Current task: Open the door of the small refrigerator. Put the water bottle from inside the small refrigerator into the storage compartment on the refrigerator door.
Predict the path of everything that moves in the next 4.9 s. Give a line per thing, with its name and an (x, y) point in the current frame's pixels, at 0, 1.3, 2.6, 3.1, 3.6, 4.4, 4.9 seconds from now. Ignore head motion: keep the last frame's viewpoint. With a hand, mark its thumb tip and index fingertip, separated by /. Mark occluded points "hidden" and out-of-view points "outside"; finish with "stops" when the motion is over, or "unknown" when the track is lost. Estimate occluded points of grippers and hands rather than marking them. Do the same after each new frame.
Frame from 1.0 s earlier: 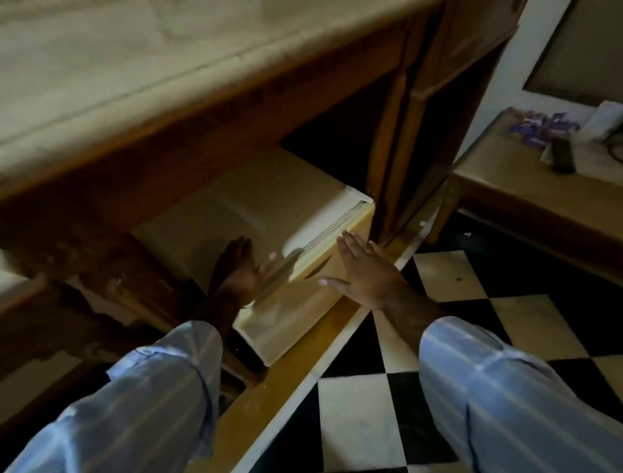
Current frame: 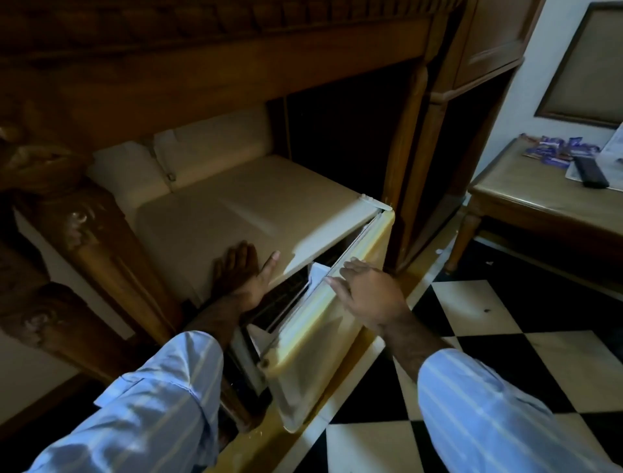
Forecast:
small refrigerator door: (326, 317) (448, 340) (456, 340) (455, 338) stops
clear bottle with pink cap: hidden (283, 326) (283, 326) (290, 329) (298, 332) (400, 332) (402, 324)
left hand: (270, 261)/(255, 244) (264, 299)/(241, 296) (379, 286)/(367, 280) (279, 322)/(259, 313) (299, 332)/(290, 331) (398, 303)/(392, 303) unknown
right hand: (328, 279)/(345, 276) (409, 311)/(445, 273) (430, 299)/(448, 273) stops

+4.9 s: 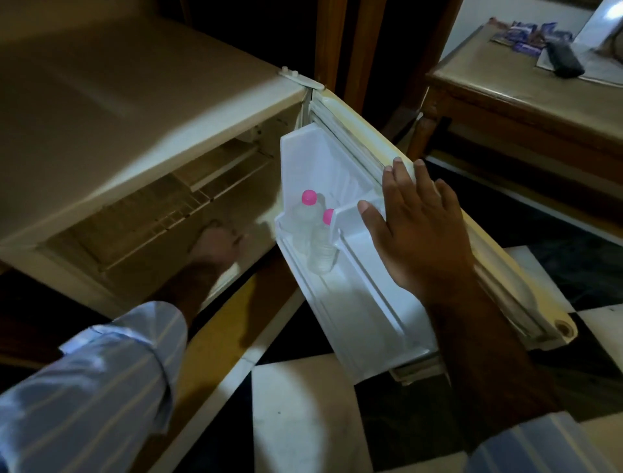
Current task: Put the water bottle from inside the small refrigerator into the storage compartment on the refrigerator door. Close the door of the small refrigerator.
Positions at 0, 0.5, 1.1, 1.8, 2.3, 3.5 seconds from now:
small refrigerator door: (399, 252) (385, 245) (397, 253) (398, 252) (357, 263) (199, 228)
clear bottle with pink cap and pink label: (205, 234) (207, 244) (302, 268) (344, 285) (318, 298) hidden
right hand: (368, 204)/(393, 168) (364, 207)/(389, 165) (371, 204)/(390, 168) (370, 207)/(390, 168) (333, 209)/(364, 172) (200, 166)/(233, 119)

